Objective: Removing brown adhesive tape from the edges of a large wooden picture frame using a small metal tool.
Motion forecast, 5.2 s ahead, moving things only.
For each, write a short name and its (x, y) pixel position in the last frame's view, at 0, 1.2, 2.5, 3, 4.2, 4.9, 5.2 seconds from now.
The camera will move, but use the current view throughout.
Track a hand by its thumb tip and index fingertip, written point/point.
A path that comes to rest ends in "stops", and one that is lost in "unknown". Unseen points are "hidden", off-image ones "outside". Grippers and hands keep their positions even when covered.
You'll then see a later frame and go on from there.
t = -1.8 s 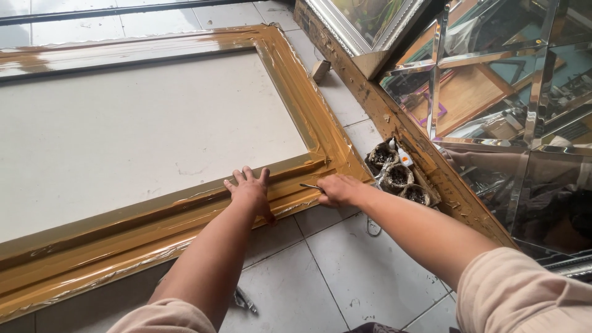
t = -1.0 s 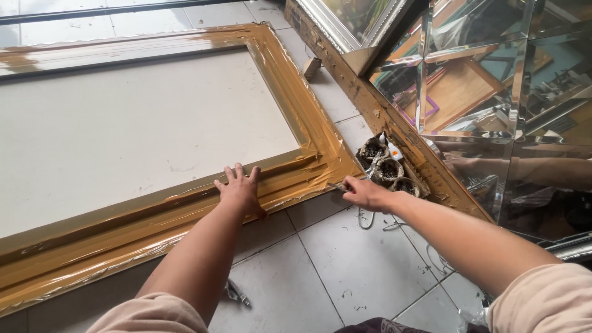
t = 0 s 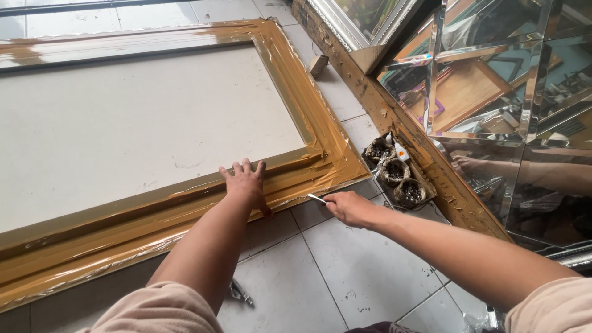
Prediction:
red-handled flathead screwdriver: (330, 204) (326, 209) (325, 221) (320, 223) (306, 186) (317, 190) (322, 190)
right hand: (329, 205)/(323, 203) (323, 211)/(322, 210) (317, 208)/(312, 220) (306, 203)/(316, 222) (306, 191)/(307, 189) (318, 201)/(311, 191) (312, 200)/(312, 192)

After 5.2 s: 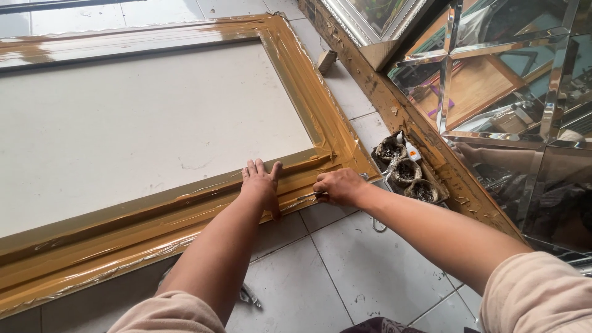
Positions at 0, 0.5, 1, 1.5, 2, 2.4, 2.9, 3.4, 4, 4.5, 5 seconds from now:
red-handled flathead screwdriver: (331, 190) (325, 194) (371, 211) (324, 195) (327, 189) (340, 207) (342, 166) (343, 162) (334, 176) (342, 163) (343, 160)
left hand: (278, 221)/(278, 162) (276, 221)/(277, 162) (276, 222)/(275, 162) (282, 217)/(276, 176) (278, 239)/(277, 210) (269, 223)/(253, 173) (286, 229)/(294, 193) (310, 234)/(321, 203) stops
right hand: (321, 200)/(320, 192) (326, 200)/(330, 195) (362, 218)/(375, 222) (323, 204)/(320, 191) (322, 200)/(329, 194) (333, 205)/(333, 209) (330, 163)/(332, 166) (334, 157)/(335, 161) (324, 173)/(325, 174) (333, 154)/(332, 159) (334, 148)/(334, 151)

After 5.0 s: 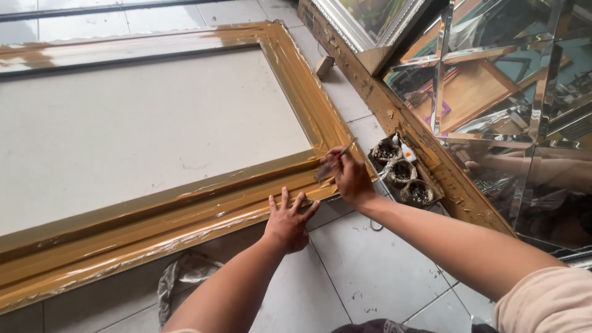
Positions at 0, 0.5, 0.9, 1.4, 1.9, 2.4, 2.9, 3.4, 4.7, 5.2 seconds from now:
red-handled flathead screwdriver: (336, 161) (319, 171) (340, 156) (347, 152) (407, 162) (350, 186) (332, 237) (325, 223) stops
left hand: (303, 237)/(316, 204) (305, 245)/(314, 206) (299, 248)/(307, 207) (305, 209)/(296, 160) (295, 192)/(250, 148) (319, 209)/(280, 170) (288, 232)/(276, 183) (264, 233)/(232, 190) (260, 230)/(235, 181) (259, 233)/(234, 187)
right hand: (327, 149)/(327, 153) (308, 164)/(313, 175) (330, 149)/(331, 154) (351, 167)/(348, 162) (416, 188)/(373, 163) (323, 200)/(328, 188) (329, 247)/(332, 243) (327, 232)/(325, 226) (327, 228)/(325, 219) (324, 232)/(320, 216)

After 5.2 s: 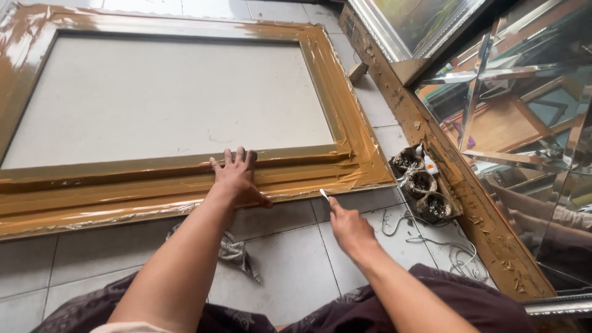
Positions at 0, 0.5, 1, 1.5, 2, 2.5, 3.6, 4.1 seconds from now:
red-handled flathead screwdriver: (333, 207) (337, 211) (330, 210) (345, 195) (335, 181) stops
right hand: (333, 214)/(331, 201) (336, 210)/(333, 203) (327, 215)/(327, 203) (333, 192)/(331, 204) (325, 188)/(327, 189) (323, 191)/(325, 194) (326, 191)/(326, 187) (325, 188)/(325, 186)

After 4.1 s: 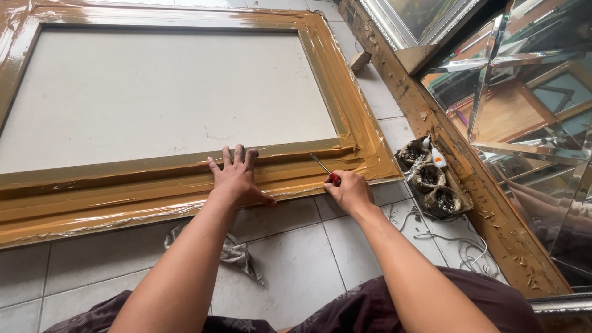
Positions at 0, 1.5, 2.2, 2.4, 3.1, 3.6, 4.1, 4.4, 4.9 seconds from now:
red-handled flathead screwdriver: (334, 179) (330, 211) (326, 210) (323, 218) (327, 210) (320, 213) (326, 219) (350, 176) (325, 184)
left hand: (276, 203)/(255, 157) (272, 210)/(264, 155) (285, 169)/(266, 146) (285, 172)/(266, 147) stops
right hand: (327, 188)/(327, 185) (328, 214)/(327, 204) (325, 217)/(325, 204) (323, 214)/(320, 207) (324, 217)/(324, 203) (320, 216)/(317, 207) (323, 189)/(314, 207) (337, 172)/(339, 182) (318, 188)/(320, 190)

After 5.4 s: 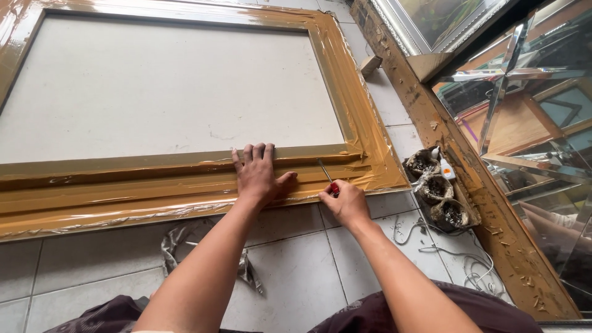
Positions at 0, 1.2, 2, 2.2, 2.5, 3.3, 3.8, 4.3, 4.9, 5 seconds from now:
red-handled flathead screwdriver: (334, 188) (338, 187) (352, 207) (337, 214) (336, 216) (329, 215) (325, 221) (324, 230) (336, 207) (348, 194)
left hand: (291, 176)/(272, 146) (293, 175)/(274, 145) (284, 201)/(277, 172) (286, 202)/(277, 178) (284, 219)/(271, 172) (285, 206)/(265, 152) (287, 210)/(266, 156) (287, 207)/(264, 159) (283, 208)/(266, 154) (281, 208)/(267, 154)
right hand: (322, 195)/(326, 196) (321, 196)/(325, 192) (348, 214)/(348, 206) (337, 216)/(336, 207) (333, 220)/(331, 207) (332, 220)/(328, 208) (326, 229)/(326, 214) (319, 208)/(315, 224) (330, 212)/(335, 220) (343, 199)/(348, 205)

